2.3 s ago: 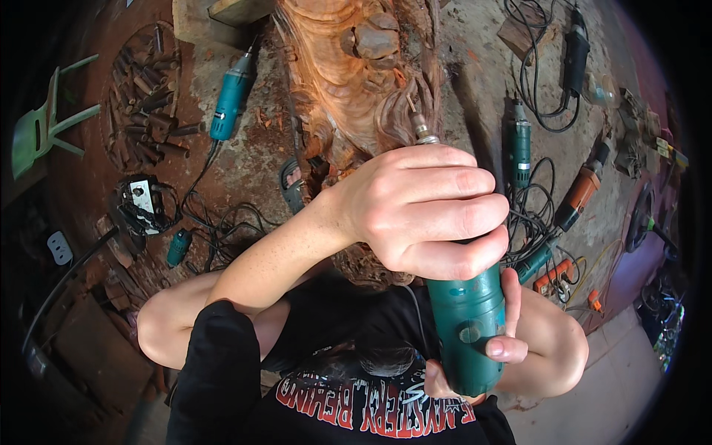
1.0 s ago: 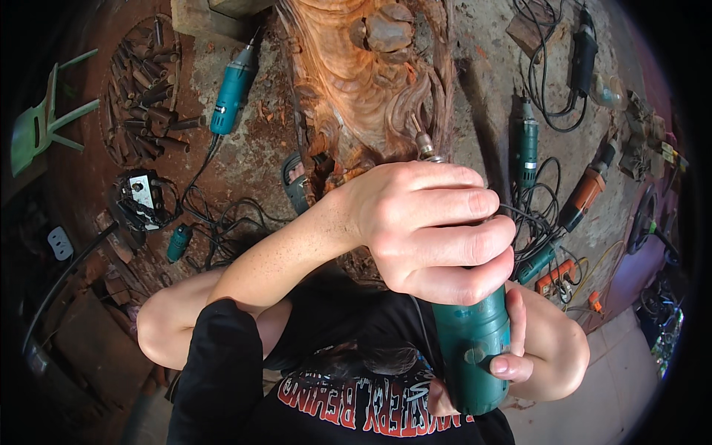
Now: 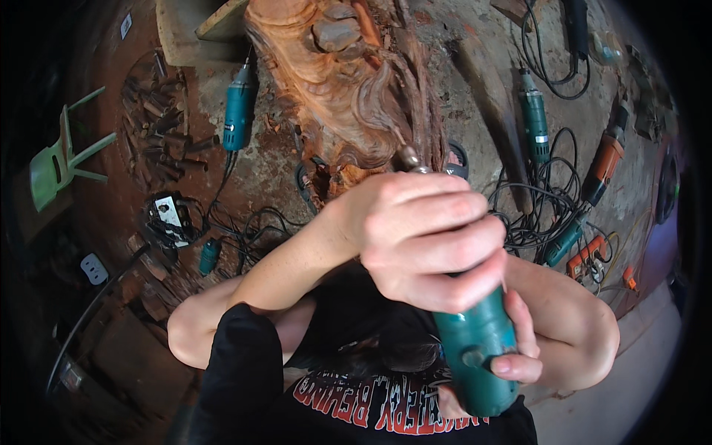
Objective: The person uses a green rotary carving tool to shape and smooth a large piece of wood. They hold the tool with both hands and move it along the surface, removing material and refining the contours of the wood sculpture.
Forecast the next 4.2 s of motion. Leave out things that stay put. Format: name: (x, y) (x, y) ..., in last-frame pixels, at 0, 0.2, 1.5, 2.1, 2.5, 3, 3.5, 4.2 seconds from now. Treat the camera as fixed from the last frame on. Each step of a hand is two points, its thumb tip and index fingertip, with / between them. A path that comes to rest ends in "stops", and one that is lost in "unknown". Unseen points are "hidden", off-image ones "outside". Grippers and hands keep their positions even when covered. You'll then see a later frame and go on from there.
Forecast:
dark green rotary carving tool: (469, 318) (552, 333) (564, 232) (565, 215) (566, 219) (493, 333) (461, 283) (459, 295)
left hand: (499, 245)/(497, 252) (558, 272)/(561, 263) (552, 173)/(548, 169) (556, 154)/(545, 152) (553, 163)/(544, 161) (523, 275)/(519, 262) (494, 211)/(496, 210) (489, 221)/(488, 220)
right hand: (484, 348)/(464, 282) (585, 351)/(590, 283) (579, 284)/(594, 190) (575, 281)/(600, 178) (572, 295)/(600, 186) (511, 385)/(474, 327) (469, 365)/(442, 311) (464, 367)/(441, 312)

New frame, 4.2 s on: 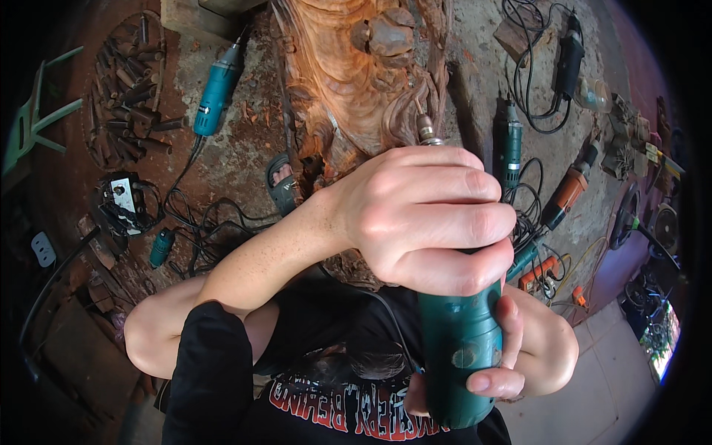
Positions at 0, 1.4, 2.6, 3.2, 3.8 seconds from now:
dark green rotary carving tool: (459, 308) (457, 315) (455, 330) (466, 336) (463, 324)
left hand: (488, 244)/(497, 245) (491, 254)/(492, 248) (482, 262)/(485, 258) (493, 274)/(503, 270) (492, 255)/(499, 249)
right hand: (468, 371)/(431, 323) (469, 393)/(446, 346) (477, 393)/(472, 364) (484, 392)/(484, 366) (478, 389)/(479, 363)

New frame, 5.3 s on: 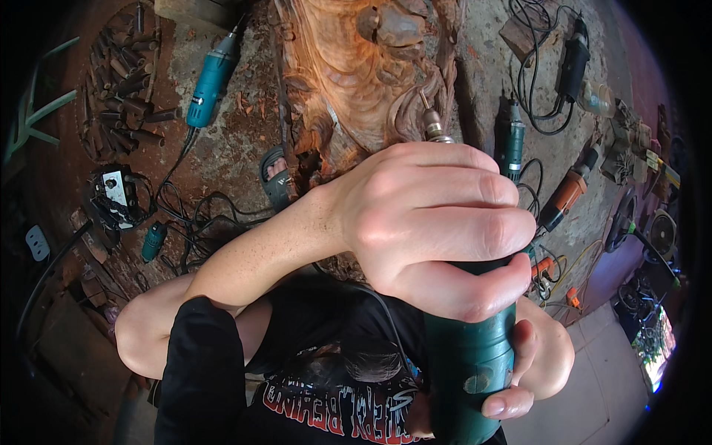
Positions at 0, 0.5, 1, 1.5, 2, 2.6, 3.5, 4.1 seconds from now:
dark green rotary carving tool: (469, 332) (463, 335) (455, 347) (457, 347) (464, 341) (468, 331) (488, 333) (488, 335)
left hand: (501, 261)/(507, 258) (498, 261)/(503, 262) (493, 275)/(496, 276) (492, 270)/(494, 277) (493, 266)/(498, 270) (491, 252)/(497, 267) (500, 262)/(515, 279) (497, 265)/(512, 278)
right hand: (478, 389)/(477, 363) (476, 384)/(473, 359) (475, 387)/(471, 362) (477, 383)/(472, 359) (479, 381)/(471, 357) (479, 384)/(467, 353) (442, 379)/(509, 371) (451, 390)/(515, 377)

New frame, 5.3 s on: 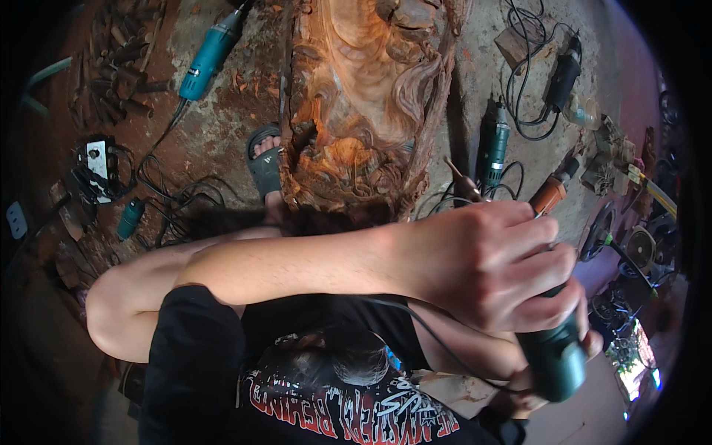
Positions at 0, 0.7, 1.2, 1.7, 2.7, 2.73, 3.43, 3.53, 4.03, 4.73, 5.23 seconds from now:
dark green rotary carving tool: (545, 336) (576, 204) (588, 186) (598, 184) (453, 319) (453, 320) (460, 310) (462, 309) (449, 295) (446, 300) (446, 311)
left hand: (545, 278)/(565, 271) (544, 167)/(562, 154) (554, 152)/(569, 136) (561, 141)/(574, 123) (477, 246)/(489, 268) (477, 247)/(489, 269) (482, 226)/(498, 249) (483, 228)/(499, 250) (471, 227)/(486, 235) (470, 229)/(494, 234) (466, 226)/(487, 243)
right hand: (537, 361)/(536, 272) (605, 284)/(620, 177) (628, 270)/(627, 145) (635, 272)/(637, 141) (461, 339)/(426, 262) (462, 337)/(428, 264) (469, 315)/(443, 279) (470, 312)/(442, 273) (477, 317)/(439, 274) (473, 279)/(437, 249) (473, 275)/(440, 244)

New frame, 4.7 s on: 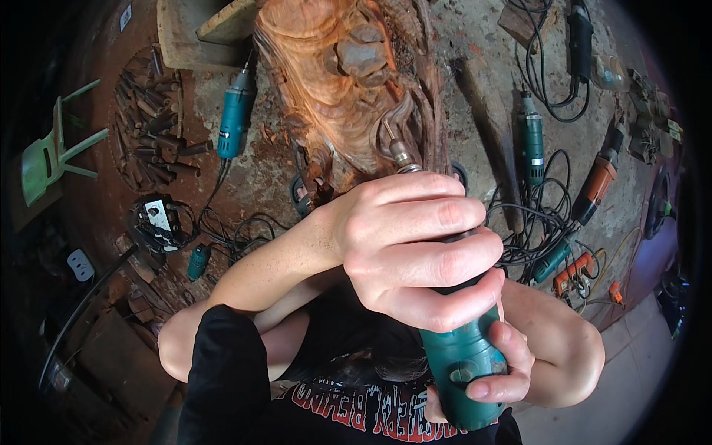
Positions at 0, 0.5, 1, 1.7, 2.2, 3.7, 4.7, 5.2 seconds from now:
dark green rotary carving tool: (456, 336) (455, 346) (452, 351) (467, 324) (475, 322) (504, 261) stops
left hand: (482, 263)/(494, 275) (479, 260)/(486, 285) (485, 255)/(488, 289) (493, 249)/(500, 264) (488, 255)/(498, 252) (487, 226)/(508, 219) (489, 215)/(511, 210) (489, 220)/(509, 210)
right hand: (489, 313)/(461, 279) (490, 309)/(464, 275) (496, 310)/(469, 273) (492, 366)/(471, 323) (494, 363)/(474, 318) (486, 288)/(526, 232) (490, 285)/(528, 224) (492, 285)/(526, 224)

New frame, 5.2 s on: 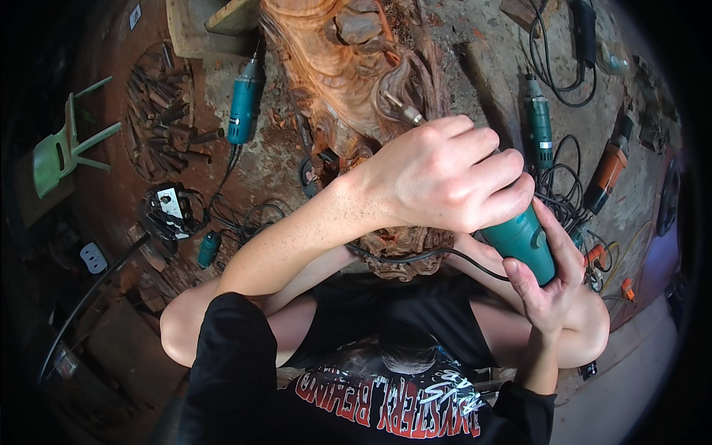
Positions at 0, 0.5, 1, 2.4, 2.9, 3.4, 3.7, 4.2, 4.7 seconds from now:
dark green rotary carving tool: (510, 230) (510, 234) (511, 230) (512, 228) (512, 225) (544, 288) (537, 302) (501, 295) (469, 290)
left hand: (492, 192)/(511, 179) (489, 197)/(513, 183) (491, 192)/(514, 178) (488, 188)/(513, 177) (495, 188)/(519, 178) (539, 250)/(547, 246) (536, 255)/(544, 267) (508, 253)/(512, 243) (491, 228)/(508, 227)
right hand: (498, 263)/(532, 198) (501, 269)/(533, 203) (500, 266)/(533, 198) (507, 262)/(533, 196) (503, 262)/(536, 197) (597, 313)/(587, 253) (584, 376)/(562, 308) (542, 401)/(488, 326) (481, 362)/(453, 292)

